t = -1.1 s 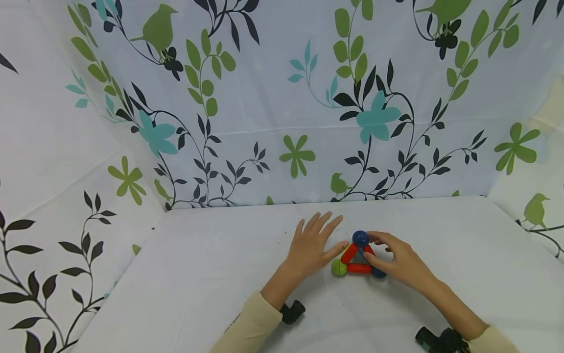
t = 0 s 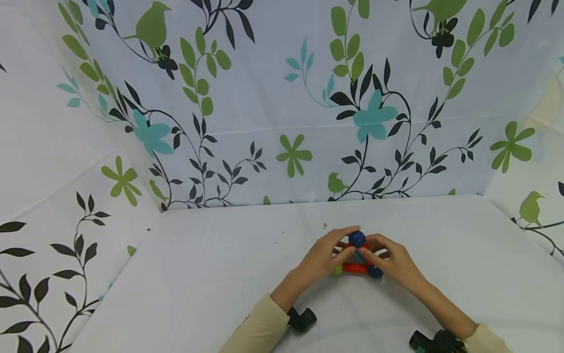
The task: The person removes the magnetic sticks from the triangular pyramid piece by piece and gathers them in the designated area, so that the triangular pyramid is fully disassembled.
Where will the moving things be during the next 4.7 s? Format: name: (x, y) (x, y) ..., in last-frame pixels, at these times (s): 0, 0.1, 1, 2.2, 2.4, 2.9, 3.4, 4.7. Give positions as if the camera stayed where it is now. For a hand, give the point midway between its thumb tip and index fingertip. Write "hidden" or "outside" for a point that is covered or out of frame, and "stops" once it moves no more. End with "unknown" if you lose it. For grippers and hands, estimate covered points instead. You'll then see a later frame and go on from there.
dark blue magnetic ball: (357, 238) (357, 238) (356, 239) (338, 229) (333, 227) (320, 229) (318, 234) (317, 240)
light blue magnetic stick: hidden hidden hidden (347, 237) (344, 235) (337, 235) stops
red magnetic stick: (345, 252) (346, 252) (346, 255) (337, 250) (334, 249) (328, 248) stops
left hand: (353, 240) (353, 240) (352, 240) (335, 229) (330, 227) (317, 227) (314, 232) (329, 245)

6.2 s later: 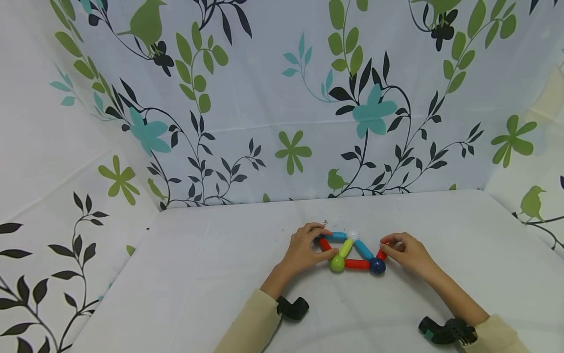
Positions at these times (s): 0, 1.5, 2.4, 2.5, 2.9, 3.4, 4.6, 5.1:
magnetic stick-and-ball pyramid assembly: (354, 254) (363, 258) (361, 262) (361, 262) (361, 262) (363, 263) (368, 258) (368, 259)
red magnetic stick: (325, 246) (336, 253) stops
right hand: (376, 244) (353, 237) (332, 239) (331, 239) (330, 239) (332, 237) (325, 254) (325, 256)

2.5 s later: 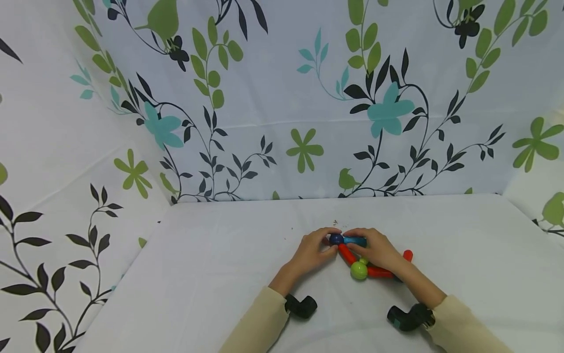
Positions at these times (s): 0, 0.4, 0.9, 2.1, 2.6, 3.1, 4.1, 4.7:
dark blue magnetic ball: (336, 239) (335, 239) (333, 247) (333, 247) (333, 247) (333, 247) (323, 233) (302, 222)
left hand: (333, 239) (333, 240) (331, 247) (333, 248) (332, 248) (332, 248) (322, 232) (302, 221)
right hand: (341, 240) (340, 239) (341, 238) (335, 254) stops

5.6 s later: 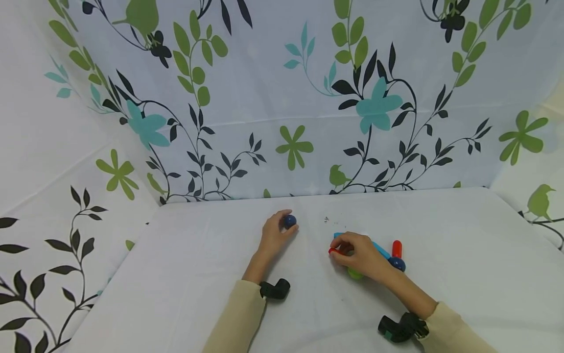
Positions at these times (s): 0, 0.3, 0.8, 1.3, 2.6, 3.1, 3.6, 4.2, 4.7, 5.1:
magnetic stick-and-ball pyramid assembly: (370, 256) (367, 260) (367, 260) (367, 260) (362, 267) stops
light blue magnetic stick: (339, 235) (339, 235) (339, 235) (339, 235) (334, 246) (333, 246) (332, 242) (321, 233) (304, 229) (291, 225)
red magnetic stick: (337, 253) (328, 268) stops
left hand: (291, 218) (291, 216) (304, 216) (321, 227) (334, 246) (333, 245) (332, 243) (323, 233) (306, 230) (293, 224)
right hand: (327, 252) (332, 245) (346, 233) (353, 236) (341, 243) stops

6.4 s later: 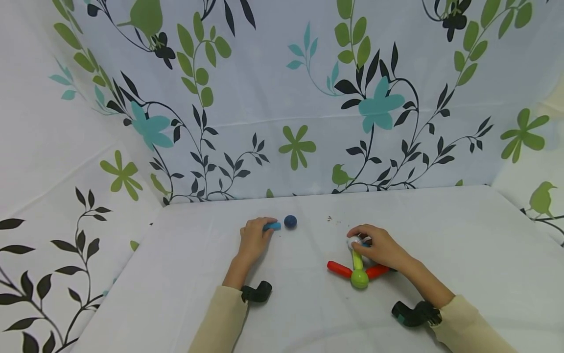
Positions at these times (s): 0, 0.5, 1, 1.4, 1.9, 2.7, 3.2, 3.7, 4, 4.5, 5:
red magnetic stick: (339, 269) (339, 269) (339, 269) (339, 269) (339, 269) (331, 262) (330, 263) (322, 257) (311, 254) (291, 247) (273, 238)
left hand: (270, 224) (277, 217) (299, 222) (319, 235) (333, 264) (333, 265) (334, 267) (324, 260) (313, 256) (293, 248) (276, 239)
right hand: (345, 241) (346, 242) (345, 242) (347, 240) (346, 260) (341, 271) stops

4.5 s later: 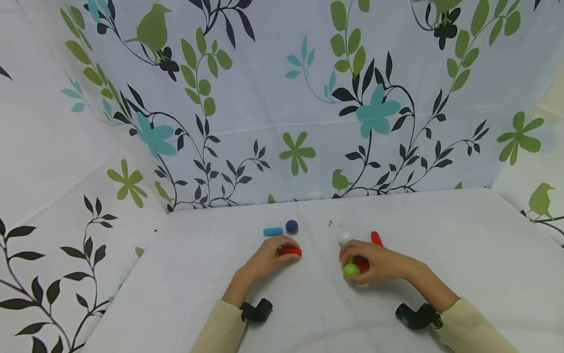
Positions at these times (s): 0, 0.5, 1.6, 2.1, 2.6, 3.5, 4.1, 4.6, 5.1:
magnetic stick-and-ball pyramid assembly: (360, 259) (359, 259) (354, 259) (354, 258) (354, 257) (346, 262) (345, 266) stops
red magnetic stick: (292, 251) (275, 243) (271, 241) stops
left hand: (294, 253) (278, 244) (275, 240) (283, 237) (302, 244) (326, 269) (327, 271) (328, 272) (326, 276)
right hand: (341, 274) (341, 274) (334, 270) (338, 267) (348, 267) (335, 270) (329, 263) stops

